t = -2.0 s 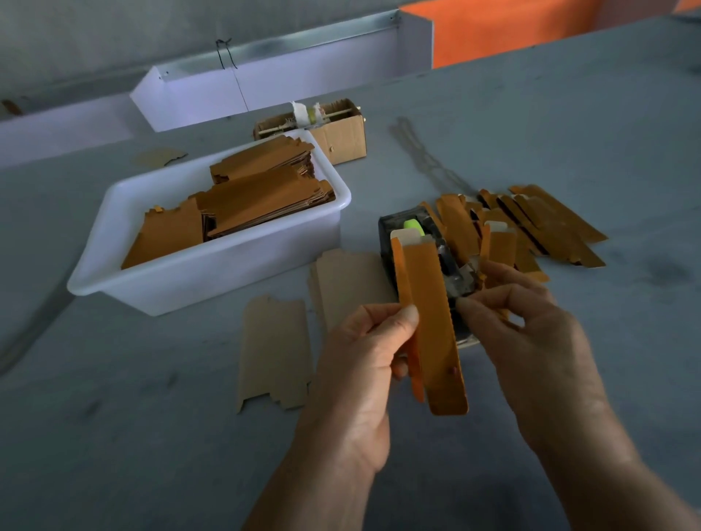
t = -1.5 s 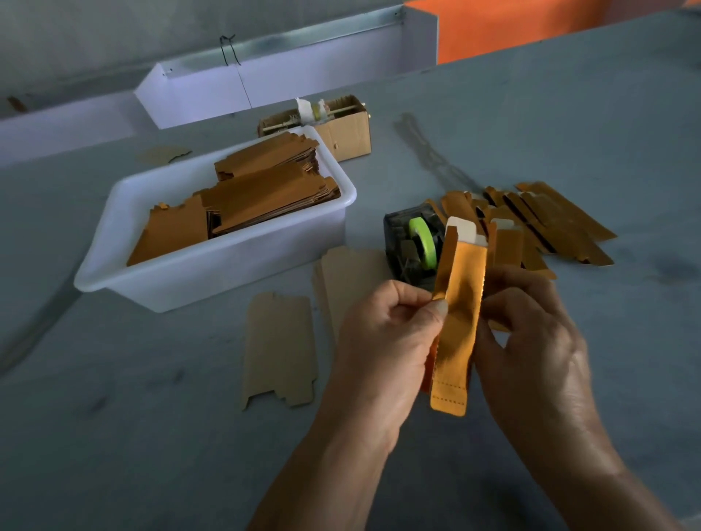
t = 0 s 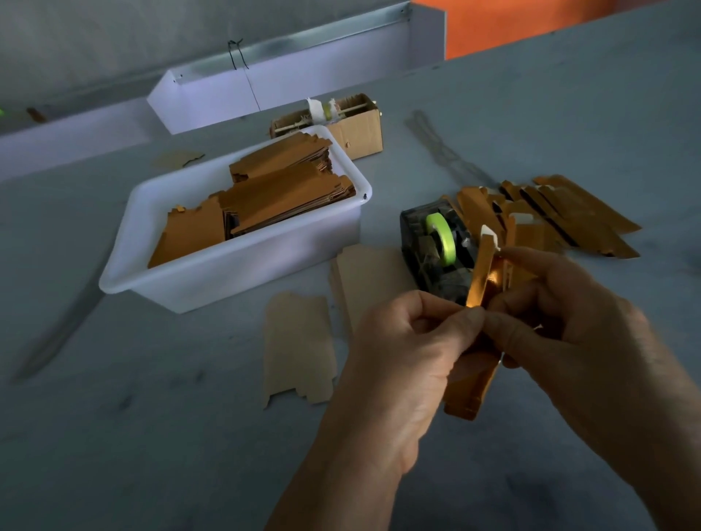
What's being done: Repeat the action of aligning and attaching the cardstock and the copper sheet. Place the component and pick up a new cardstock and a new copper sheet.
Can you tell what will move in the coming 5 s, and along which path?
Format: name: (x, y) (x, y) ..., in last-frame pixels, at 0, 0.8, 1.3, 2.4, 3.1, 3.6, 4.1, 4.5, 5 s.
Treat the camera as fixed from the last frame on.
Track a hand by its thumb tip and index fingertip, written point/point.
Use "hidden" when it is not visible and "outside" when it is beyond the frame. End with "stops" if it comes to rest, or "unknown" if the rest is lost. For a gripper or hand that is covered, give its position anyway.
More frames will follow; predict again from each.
copper cardstock box blank: (480, 323) (486, 319) (546, 252) (547, 273) stops
copper cardstock box blank: (299, 347) (299, 347) (305, 339) (405, 336) (413, 333) (418, 315) (451, 374) (449, 365) (461, 328)
left hand: (478, 309)/(482, 320) (468, 306)/(484, 323) (306, 323)/(259, 312) (428, 332)/(389, 307) (426, 323)/(408, 309) (434, 307)/(439, 347) (446, 344)/(454, 337) (441, 339)/(439, 331) (466, 366)/(457, 380)
right hand: (466, 320)/(486, 243) (492, 319)/(466, 293) (554, 222)/(542, 205) (434, 375)/(414, 353) (429, 357)/(426, 346) (432, 328)/(421, 293) (456, 344)/(424, 333) (458, 339)/(433, 334) (447, 330)/(420, 343)

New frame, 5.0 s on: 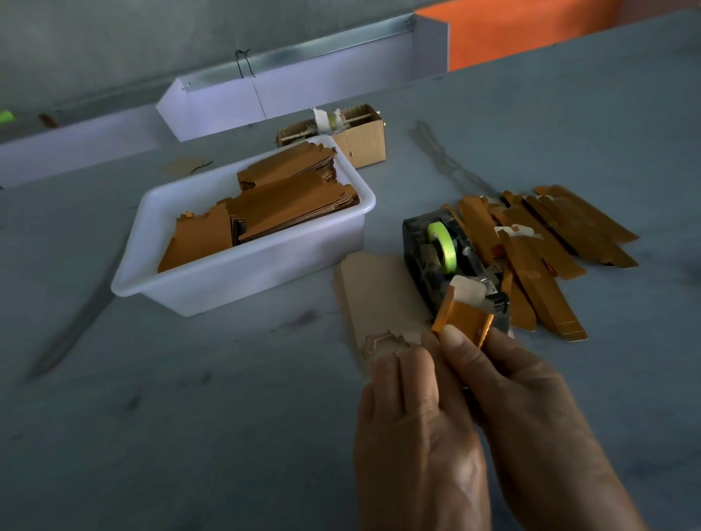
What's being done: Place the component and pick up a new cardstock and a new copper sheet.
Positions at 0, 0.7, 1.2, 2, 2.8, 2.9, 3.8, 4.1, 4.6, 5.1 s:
copper cardstock box blank: (460, 334) (457, 375) (448, 329) (460, 322) (482, 311) (486, 307) (478, 319) (479, 292) (459, 271) (502, 278)
left hand: (465, 370)/(457, 384) (466, 365)/(448, 367) (434, 322)/(436, 333) (449, 311)/(454, 323) (473, 301)/(473, 303) (477, 306)/(478, 305) (482, 316)/(485, 324) (464, 299)/(481, 314) (441, 289)/(456, 299) (441, 291)/(456, 265)
right hand: (446, 336)/(421, 347) (450, 327)/(424, 339) (469, 285)/(463, 297) (483, 309)/(485, 320) (529, 298)/(524, 308) (553, 308)/(522, 301) (469, 322)/(477, 246) (465, 307)/(478, 233) (443, 307)/(480, 233) (498, 271)/(488, 253)

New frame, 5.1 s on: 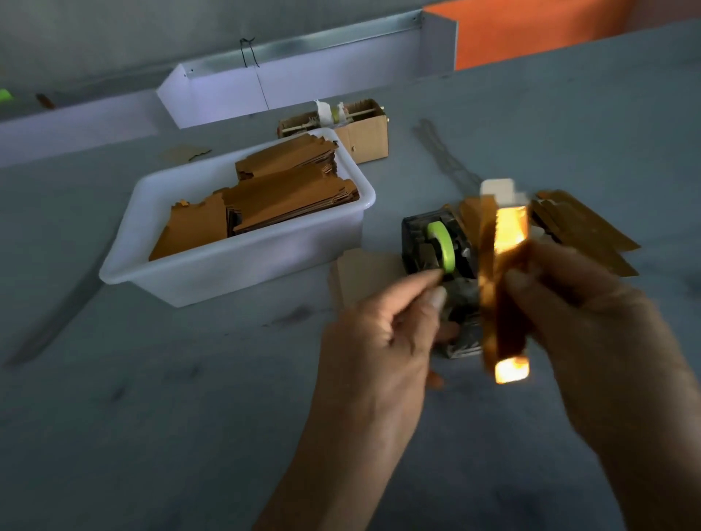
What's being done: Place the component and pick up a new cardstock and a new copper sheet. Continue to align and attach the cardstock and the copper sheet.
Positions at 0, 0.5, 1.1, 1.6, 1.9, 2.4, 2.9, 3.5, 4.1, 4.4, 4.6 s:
copper cardstock box blank: (505, 282) (544, 274) (577, 292) stops
copper cardstock box blank: (368, 275) (378, 294) (374, 298) (373, 286) (418, 323) (417, 343) (415, 327) (452, 376) (454, 373) (466, 325) (465, 329)
left hand: (439, 292)/(456, 266) (388, 299)/(354, 305) (351, 298)/(333, 297) (354, 293)/(356, 287) (424, 336)/(410, 310) (437, 340)/(417, 308) (451, 331)/(444, 328) (454, 349)/(469, 341) (440, 344)/(435, 346) (419, 377)/(423, 346) (421, 399)/(423, 361)
right hand: (498, 274)/(489, 255) (544, 256)/(547, 245) (540, 264)/(533, 251) (513, 289)/(484, 273) (457, 339)/(427, 323) (443, 354)/(435, 327) (438, 345)/(430, 319) (457, 349)/(429, 331) (457, 350)/(434, 333) (452, 344)/(429, 329) (440, 343)/(425, 337)

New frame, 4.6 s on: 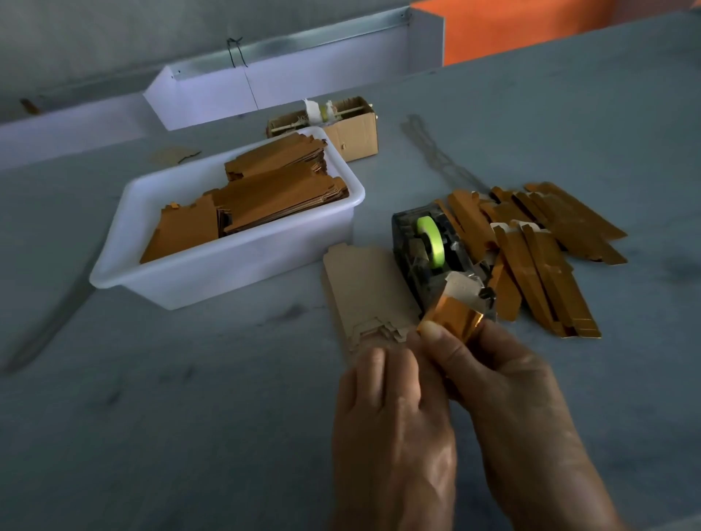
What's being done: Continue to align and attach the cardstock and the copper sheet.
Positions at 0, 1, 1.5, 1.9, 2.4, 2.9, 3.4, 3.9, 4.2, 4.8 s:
copper cardstock box blank: (452, 320) (419, 323) (450, 299) (448, 299) (453, 287) (462, 300) (451, 322) (457, 337) (461, 339) (467, 307)
left hand: (413, 390)/(415, 354) (424, 320)/(413, 322) (438, 291)/(441, 299) (433, 291)/(437, 298) (440, 273)/(442, 281) (451, 280)/(449, 284) (443, 309)/(447, 318) (462, 319)/(466, 313) (469, 326)/(471, 324) (468, 324)/(468, 338)
right hand: (429, 334)/(415, 330) (461, 273)/(456, 283) (457, 283)/(451, 288) (480, 290)/(477, 301) (464, 304)/(470, 316) (473, 317)/(475, 321) (487, 340)/(459, 320) (473, 331)/(476, 241) (452, 321)/(471, 256) (449, 324)/(469, 256)

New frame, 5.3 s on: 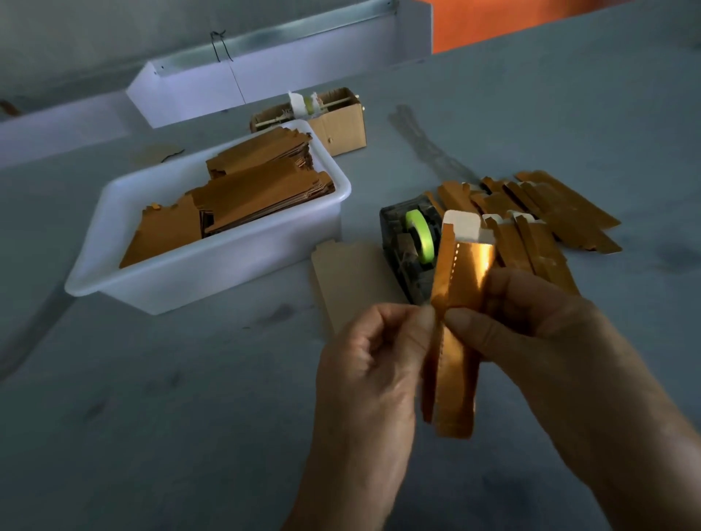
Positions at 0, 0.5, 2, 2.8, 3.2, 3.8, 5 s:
copper cardstock box blank: (458, 324) (525, 267) (521, 271) stops
copper cardstock box blank: (354, 280) (362, 287) (408, 339) (434, 381) (442, 378) (453, 330) (435, 303)
left hand: (441, 307)/(448, 326) (355, 300)/(322, 296) (425, 347)/(414, 323) (448, 351)/(458, 350) (429, 352)/(426, 340) (442, 391)/(433, 374) (420, 292)/(425, 307)
right hand: (455, 327)/(433, 299) (519, 243)/(527, 245) (426, 351)/(434, 340) (444, 361)/(432, 328) (444, 351)/(426, 333) (434, 353)/(424, 328) (445, 274)/(443, 284)

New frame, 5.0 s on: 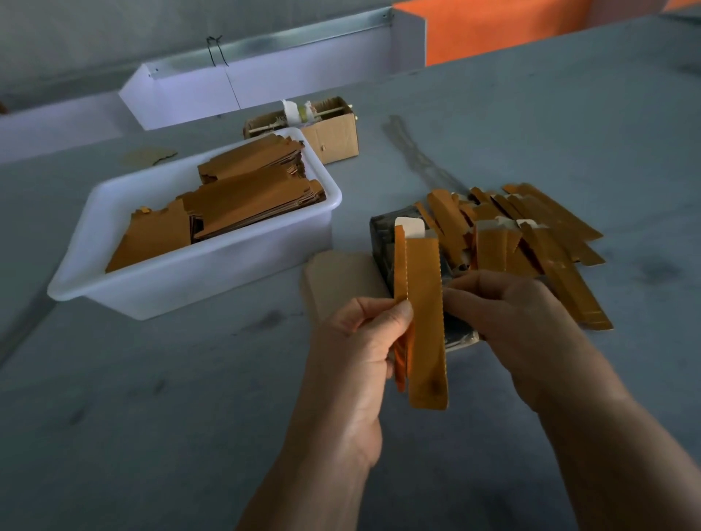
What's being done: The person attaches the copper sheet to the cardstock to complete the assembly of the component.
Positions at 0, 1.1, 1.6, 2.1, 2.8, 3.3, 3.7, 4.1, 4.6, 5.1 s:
copper cardstock box blank: (421, 314) (443, 315) (448, 317) (447, 333) (449, 336) (454, 311) (455, 335) (510, 268) (498, 282) (498, 282)
copper cardstock box blank: (343, 279) (343, 279) (343, 279) (343, 279) (343, 279) (343, 279) (343, 279) (351, 296) (342, 303) (374, 348)
left hand: (407, 302)/(412, 317) (429, 298)/(434, 309) (443, 301)/(439, 308) (453, 310)/(448, 321) (444, 308)/(449, 332) (434, 317)/(440, 344) (431, 314)/(444, 346) (357, 305)/(315, 314) (318, 308)/(310, 310) (363, 404)/(355, 358)
right hand: (432, 285)/(430, 294) (441, 306)/(450, 319) (472, 320)/(453, 317) (455, 330)/(476, 227) (436, 322)/(461, 257) (422, 327)/(486, 248) (436, 316)/(441, 303) (495, 252)/(525, 230) (506, 267)/(510, 241) (417, 355)/(402, 322)

